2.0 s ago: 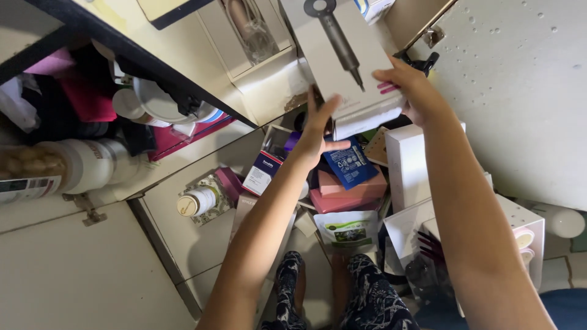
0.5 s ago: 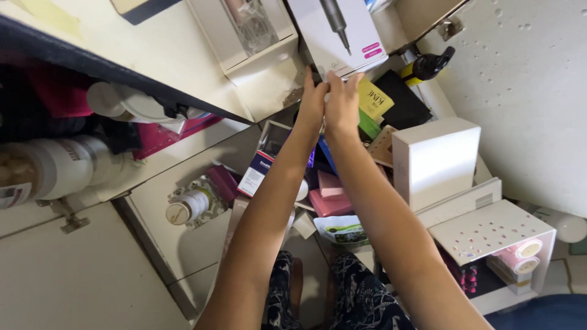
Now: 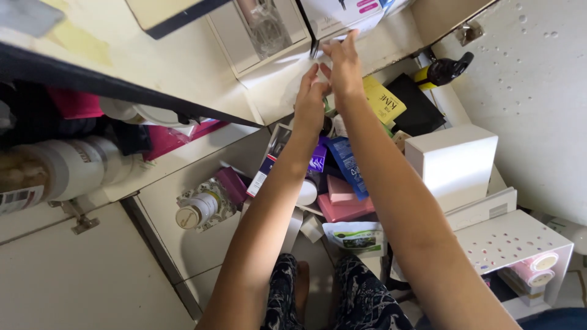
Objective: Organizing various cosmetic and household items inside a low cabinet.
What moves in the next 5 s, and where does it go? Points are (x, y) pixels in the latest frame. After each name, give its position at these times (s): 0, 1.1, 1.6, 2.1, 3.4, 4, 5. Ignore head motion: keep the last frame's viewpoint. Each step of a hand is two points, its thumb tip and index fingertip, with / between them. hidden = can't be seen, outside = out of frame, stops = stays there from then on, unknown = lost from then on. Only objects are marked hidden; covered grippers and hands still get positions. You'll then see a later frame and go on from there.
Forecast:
white hair dryer box: (341, 13) outside stops
open white box with pink rollers and clips: (514, 261) (514, 261) (524, 277) (506, 261) (305, 168) (331, 181) (330, 180)
flat white GLASS box with gray picture: (482, 209) (482, 209) (482, 209) (482, 209) (482, 209) (482, 209) (466, 234)
left hand: (319, 82)/(316, 66) (444, 194)/(448, 180) (427, 235)/(416, 221) (420, 223)/(415, 212) (246, 148)/(253, 135) (349, 159)/(348, 122) (421, 221)/(413, 210)
right hand: (335, 42)/(355, 29) (559, 297)/(586, 288) (475, 305)/(511, 290) (470, 299)/(472, 300) (338, 222)/(338, 216) (354, 213)/(358, 188) (468, 268)/(484, 257)

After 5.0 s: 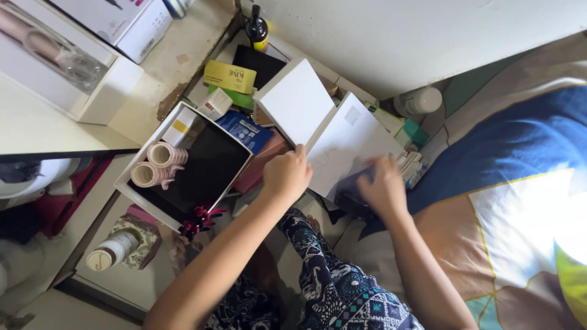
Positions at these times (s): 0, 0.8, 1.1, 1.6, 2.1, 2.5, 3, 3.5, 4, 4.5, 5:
flat white GLASS box with gray picture: (349, 151) (353, 149) (357, 150) (360, 159) (353, 157) (328, 153) (294, 143) (176, 98) (111, 15) (96, 15) (84, 20)
dark sunglasses: (353, 191) (361, 184) (371, 176) (387, 166) (400, 155) (399, 148) (389, 151) (379, 155) stops
left hand: (306, 162)/(297, 157) (305, 166)/(298, 161) (308, 167)/(301, 160) (311, 170)/(306, 163) (294, 171)/(289, 165) (256, 180)/(252, 173) (194, 182)/(198, 174) (95, 130)/(63, 111) (156, 76)/(115, 59) (124, 48)/(93, 32) (138, 72)/(96, 37)
right hand: (364, 176)/(369, 161) (357, 200)/(370, 177) (368, 187)/(386, 170) (383, 174)/(402, 163) (396, 161)/(412, 153) (399, 156)/(416, 146) (391, 154)/(384, 156) (300, 117)/(288, 103) (186, 27)/(189, 22) (144, 20)/(160, 4) (124, 30)/(142, 9)

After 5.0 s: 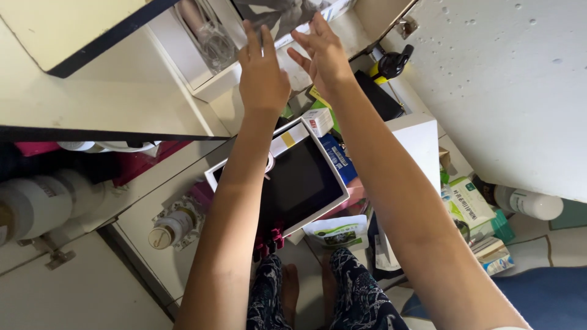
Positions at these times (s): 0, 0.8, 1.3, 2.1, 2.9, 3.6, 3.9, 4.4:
open white box with pink rollers and clips: (289, 182) (289, 182) (289, 182) (302, 160) (319, 47) (321, 23) (325, 21) (330, 23)
flat white GLASS box with gray picture: (275, 14) (288, 10) (264, 27) stops
left hand: (281, 74)/(264, 27) (253, 30)/outside (290, 145)/(278, 99) (232, 198)/(196, 158) (341, 128)/(282, 93) (317, 40)/(275, 22) (299, 12)/outside (337, 151)/(327, 132)
right hand: (300, 35)/(318, 14) (357, 100)/(347, 76) (337, 191)/(336, 165) (364, 189)/(363, 153) (346, 105)/(364, 92) (357, 93)/(333, 81) (391, 131)/(360, 113) (410, 226)/(470, 199)

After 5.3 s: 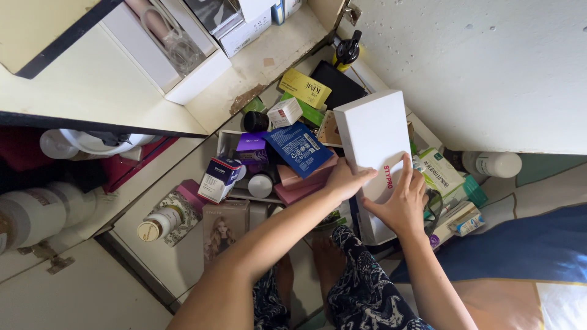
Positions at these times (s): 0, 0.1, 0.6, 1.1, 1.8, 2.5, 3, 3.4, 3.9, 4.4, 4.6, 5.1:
long white STYPRO box: (376, 163) (375, 163) (348, 145) (314, 149) (289, 147) (323, 146) (315, 146) (312, 150) (313, 148) (348, 137) (365, 174) (384, 143)
left hand: (375, 171)/(348, 158) (375, 171)/(350, 159) (342, 153)/(325, 135) (269, 125)/(325, 121) (246, 122)/(299, 116) (256, 120)/(302, 121) (271, 127)/(314, 116) (273, 127)/(326, 118) (275, 124)/(327, 114) (227, 106)/(311, 113) (227, 114)/(293, 118) (285, 234)/(290, 229)
right hand: (363, 199)/(409, 154) (362, 200)/(410, 154) (335, 192)/(383, 135) (316, 197)/(369, 121) (440, 187)/(388, 152) (411, 187)/(383, 139) (344, 196)/(378, 129) (324, 199)/(368, 131) (354, 192)/(371, 130) (447, 207)/(420, 185) (493, 198)/(445, 158) (432, 191)/(391, 140)

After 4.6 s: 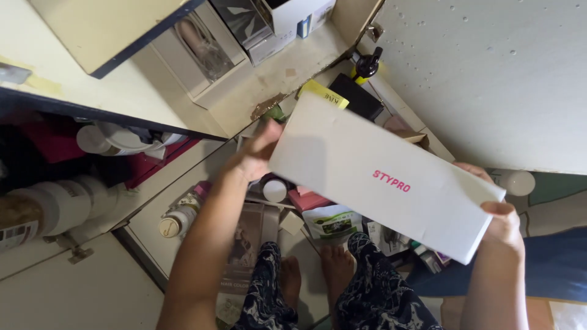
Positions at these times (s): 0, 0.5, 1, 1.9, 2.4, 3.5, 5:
long white STYPRO box: (385, 176) (403, 148) (338, 133) (209, 77) (208, 60) (203, 61) hidden
left hand: (255, 114)/(315, 122) (298, 235)/(303, 230) (298, 243)/(299, 189) (225, 127)/(228, 118) (236, 103)/(255, 104) (208, 91)/(224, 101) (259, 117)/(253, 101)
right hand: (506, 206)/(459, 167) (450, 194)/(407, 147) (367, 159)/(350, 115) (261, 113)/(265, 89) (257, 102)/(269, 71) (263, 120)/(261, 88) (362, 163)/(356, 148)

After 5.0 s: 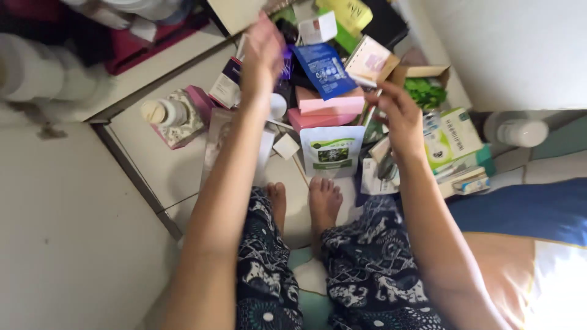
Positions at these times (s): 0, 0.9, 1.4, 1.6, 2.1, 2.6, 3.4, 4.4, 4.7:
white and green pouch: (332, 151) (332, 151) (338, 172) (334, 170) (337, 168) (334, 168) (334, 168) (329, 173) (338, 169)
left hand: (276, 36)/(270, 19) (301, 154)/(294, 137) (302, 150)/(297, 139) (276, 137)/(274, 130) (201, 130)/(200, 126) (169, 168)/(152, 162) (186, 163)/(143, 147) (200, 171)/(211, 173) (236, 169)/(215, 159)
right hand: (384, 101)/(379, 85) (364, 159)/(371, 137) (359, 163)/(359, 155) (361, 160)/(360, 158) (366, 159)/(368, 159) (368, 159)/(371, 155) (372, 162)/(371, 160) (355, 166)/(358, 158) (359, 158)/(362, 146)

